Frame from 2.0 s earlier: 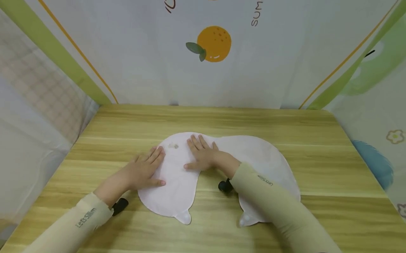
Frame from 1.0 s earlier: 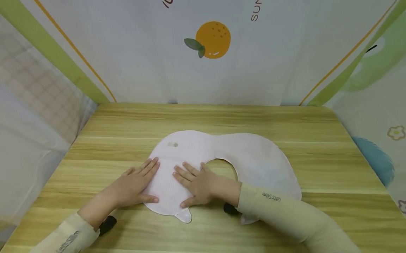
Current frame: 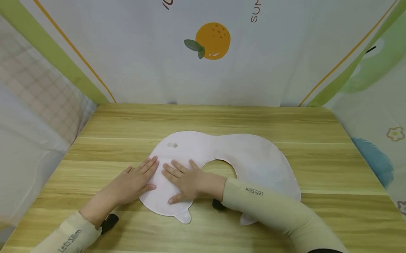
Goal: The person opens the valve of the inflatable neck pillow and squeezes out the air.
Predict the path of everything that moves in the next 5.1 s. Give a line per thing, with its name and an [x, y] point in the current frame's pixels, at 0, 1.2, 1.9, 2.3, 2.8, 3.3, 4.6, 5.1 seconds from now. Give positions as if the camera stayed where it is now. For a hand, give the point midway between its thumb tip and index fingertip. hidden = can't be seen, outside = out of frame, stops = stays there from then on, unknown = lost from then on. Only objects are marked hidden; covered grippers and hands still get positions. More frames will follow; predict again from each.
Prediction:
left hand: [153, 175] [160, 167] [171, 157] [169, 157] [167, 153] [180, 146] unknown
right hand: [162, 187] [172, 165] [175, 149] [179, 148] [194, 144] [186, 149] [217, 146] [222, 147]

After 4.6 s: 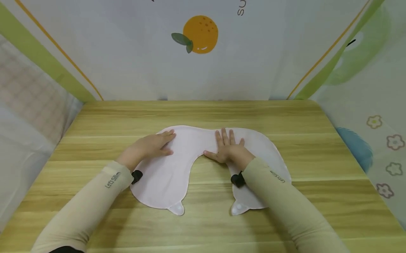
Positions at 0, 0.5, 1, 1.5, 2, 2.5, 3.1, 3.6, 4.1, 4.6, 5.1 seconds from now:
right hand: [208, 141] [214, 141] [212, 137] [213, 157] [220, 157] [228, 157] [213, 152] [220, 152] [231, 150] [242, 148] [228, 144]

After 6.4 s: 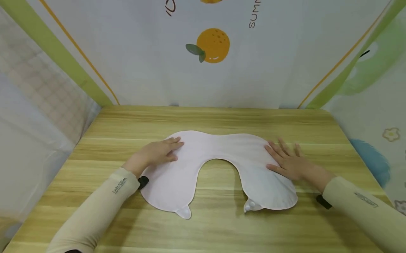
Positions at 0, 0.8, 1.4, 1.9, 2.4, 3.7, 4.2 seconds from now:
right hand: [263, 155] [237, 176] [242, 191] [251, 191] [270, 165] [279, 165] [262, 180]

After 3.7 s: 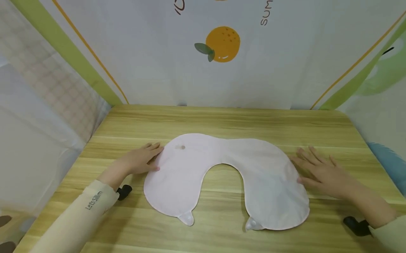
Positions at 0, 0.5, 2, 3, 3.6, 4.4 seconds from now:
pale pink inflatable neck pillow: [225, 153] [225, 152] [225, 149] [225, 143] [224, 136] hidden
left hand: [160, 158] [162, 172] [164, 172] [166, 164] [167, 158] unknown
right hand: [290, 169] [272, 185] [268, 187] [267, 177] [267, 167] unknown

